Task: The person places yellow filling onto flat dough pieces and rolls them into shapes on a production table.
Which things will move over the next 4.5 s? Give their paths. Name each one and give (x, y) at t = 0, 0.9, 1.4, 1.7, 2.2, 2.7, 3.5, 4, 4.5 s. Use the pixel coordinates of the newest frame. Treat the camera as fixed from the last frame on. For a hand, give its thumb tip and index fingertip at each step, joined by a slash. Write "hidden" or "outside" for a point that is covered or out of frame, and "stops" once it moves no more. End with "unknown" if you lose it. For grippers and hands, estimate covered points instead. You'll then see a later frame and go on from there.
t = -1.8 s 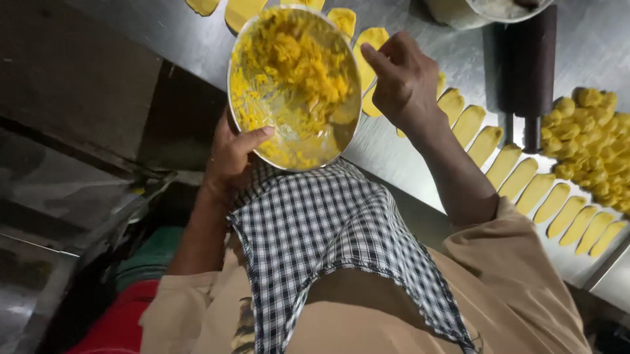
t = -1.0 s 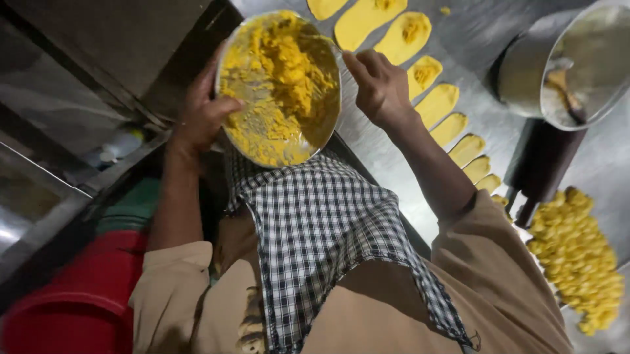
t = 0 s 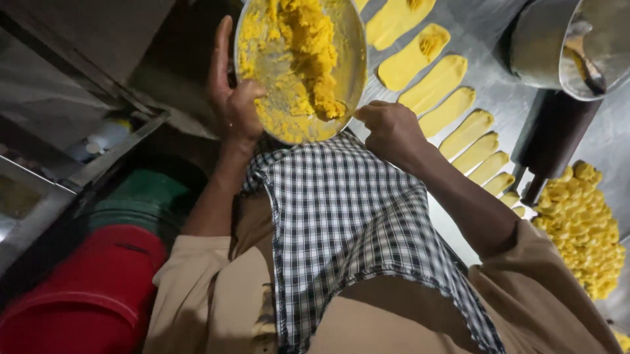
steel bowl of yellow filling: (301, 63) (321, 46) (328, 52) (340, 51) (336, 68) (281, 44) (328, 40) (317, 23) (332, 17)
metal fork: (346, 114) (302, 125) (404, 55) (408, 80) (411, 90) (534, 78) (423, 127) (407, 110) (410, 110)
left hand: (254, 86)/(228, 25) (266, 59)/(260, 28) (280, 65)/(278, 49) (285, 63)/(287, 52) (288, 89)/(285, 82) (245, 117)/(255, 113) (273, 97)/(273, 96) (245, 71)/(245, 75) (265, 61)/(267, 52)
right hand: (372, 133)/(356, 114) (312, 126)/(301, 120) (407, 102)/(412, 72) (427, 111)/(423, 96) (417, 119)/(418, 99) (512, 121)/(542, 99) (451, 148)/(442, 141) (409, 135)/(415, 128) (425, 118)/(428, 121)

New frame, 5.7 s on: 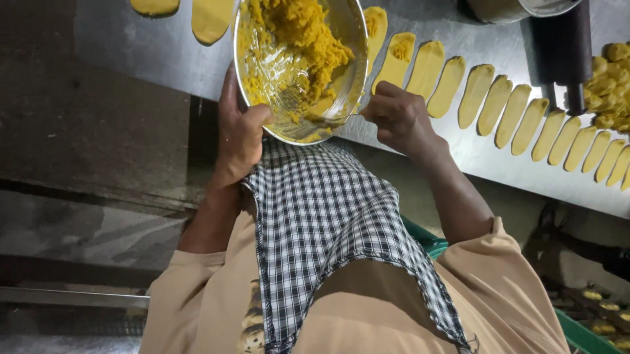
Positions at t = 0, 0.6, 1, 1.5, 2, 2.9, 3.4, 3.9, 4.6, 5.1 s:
steel bowl of yellow filling: (300, 61) (311, 54) (314, 53) (320, 53) (346, 57) (293, 26) (271, 9) outside outside (355, 10)
metal fork: (349, 117) (363, 111) (369, 97) (368, 120) (399, 98) (431, 67) (441, 45) (417, 43) (396, 54) (382, 81)
left hand: (264, 113)/(256, 58) (273, 105)/(263, 44) (275, 107)/(267, 50) (282, 108)/(274, 51) (304, 107)/(302, 54) (277, 111)/(283, 106) (253, 85)/(245, 56) (244, 57)/(242, 54) (300, 42)/outside (308, 59)/(307, 3)
right hand: (374, 116)/(374, 115) (390, 113)/(387, 114) (393, 104)/(393, 106) (380, 132)/(385, 129) (425, 112)/(422, 103) (443, 86)/(442, 81) (447, 62)/(448, 51) (429, 61)/(428, 54) (415, 75)/(416, 60) (397, 90)/(397, 80)

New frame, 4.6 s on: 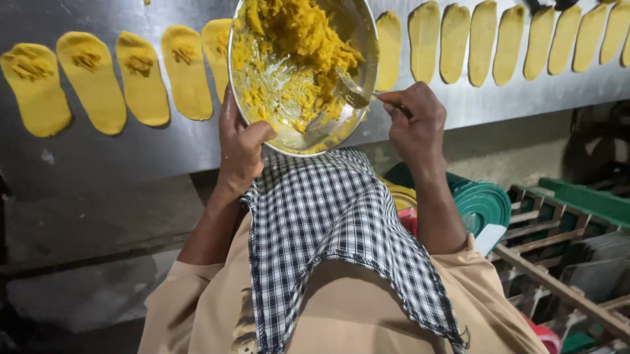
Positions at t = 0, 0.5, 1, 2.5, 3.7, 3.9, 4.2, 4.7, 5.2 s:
steel bowl of yellow filling: (303, 69) (306, 79) (315, 73) (243, 78) (246, 70) (196, 87) (176, 100) (181, 70) (239, 66)
metal fork: (362, 93) (357, 120) (397, 98) (335, 111) (362, 84) (362, 48) (353, 18) (348, 57) (326, 95)
left hand: (266, 128)/(256, 75) (279, 140)/(260, 90) (299, 141)/(284, 106) (218, 145)/(206, 102) (252, 152)/(250, 139) (223, 167)/(191, 153) (222, 177)/(222, 176) (195, 156)/(187, 144) (209, 139)/(194, 86)
right hand: (387, 105)/(383, 95) (375, 123)/(371, 115) (416, 102)/(411, 98) (365, 120)/(358, 112) (384, 95)/(377, 87) (385, 62)/(382, 54) (374, 36)/(370, 27) (376, 57)/(372, 53) (354, 107)/(347, 96)

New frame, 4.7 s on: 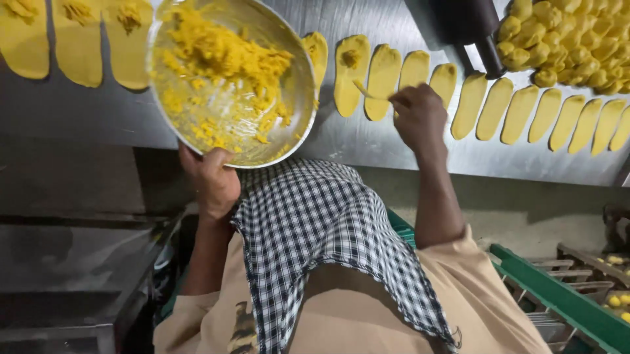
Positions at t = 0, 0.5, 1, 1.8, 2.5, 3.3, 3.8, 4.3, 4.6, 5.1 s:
steel bowl of yellow filling: (233, 82) (283, 88) (315, 97) (204, 116) (222, 95) (305, 100) (293, 94) (183, 140) (190, 134) (219, 85)
metal fork: (373, 95) (351, 126) (358, 134) (373, 85) (369, 104) (345, 138) (371, 134) (357, 89) (347, 83) (341, 103)
left hand: (227, 156)/(225, 145) (244, 144)/(240, 96) (272, 150)/(263, 91) (231, 186)/(232, 189) (222, 170)/(213, 150) (267, 158)/(256, 97) (276, 165)/(277, 159) (208, 206)/(199, 202) (209, 197)/(204, 195) (213, 158)/(209, 154)
right hand: (397, 100)/(394, 96) (372, 140)/(368, 130) (377, 141)/(375, 133) (396, 99)/(391, 93) (394, 112)/(387, 108) (365, 139)/(361, 132) (397, 146)/(393, 138) (377, 102)/(373, 95) (366, 100)/(358, 91) (364, 115)/(360, 109)

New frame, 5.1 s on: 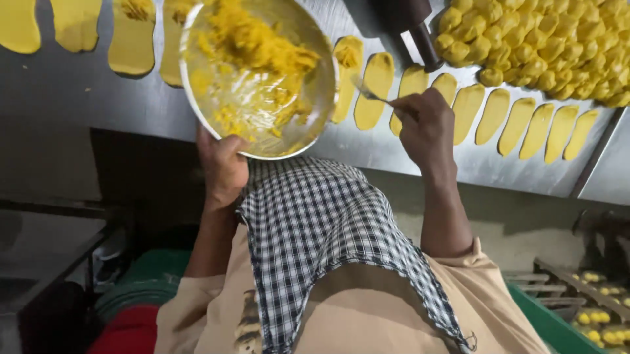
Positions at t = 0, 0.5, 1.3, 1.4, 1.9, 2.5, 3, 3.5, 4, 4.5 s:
steel bowl of yellow filling: (259, 73) (310, 75) (299, 72) (281, 76) (260, 112) (316, 80) (336, 85) (302, 74) (260, 113) (271, 100)
metal fork: (375, 97) (366, 103) (418, 99) (413, 89) (406, 77) (389, 100) (377, 122) (411, 103) (411, 72) (405, 73)
left hand: (245, 144)/(242, 141) (270, 130)/(270, 83) (287, 142)/(273, 111) (286, 147)/(286, 142) (276, 184)/(276, 179) (286, 143)/(283, 115) (297, 141)/(296, 100) (289, 141)/(279, 114) (293, 184)/(283, 179) (286, 168)/(283, 167)
right hand: (396, 111)/(394, 104) (383, 120)/(382, 112) (438, 114)/(433, 109) (435, 104)/(432, 97) (425, 96)/(418, 83) (411, 112)/(408, 104) (396, 129)/(393, 122) (433, 122)/(428, 115) (427, 83)/(426, 78) (430, 87)/(426, 80)

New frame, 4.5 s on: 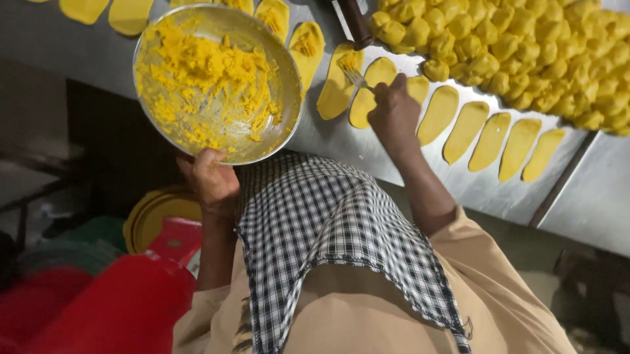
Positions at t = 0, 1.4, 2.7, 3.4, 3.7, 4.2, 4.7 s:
steel bowl of yellow filling: (219, 85) (278, 58) (237, 56) (292, 65) (305, 67) (320, 64) (256, 82)
metal fork: (361, 84) (351, 125) (380, 73) (340, 95) (345, 112) (351, 121) (391, 81)
left hand: (226, 155)/(223, 154) (248, 117)/(244, 85) (232, 130)/(234, 128) (245, 120)/(249, 78) (260, 122)/(261, 66) (289, 126)/(285, 95) (251, 153)/(250, 118)
right hand: (383, 101)/(380, 94) (369, 143)/(366, 137) (401, 93)/(396, 84) (357, 114)/(355, 107) (359, 130)/(357, 122) (372, 136)/(368, 132) (406, 102)/(405, 96)

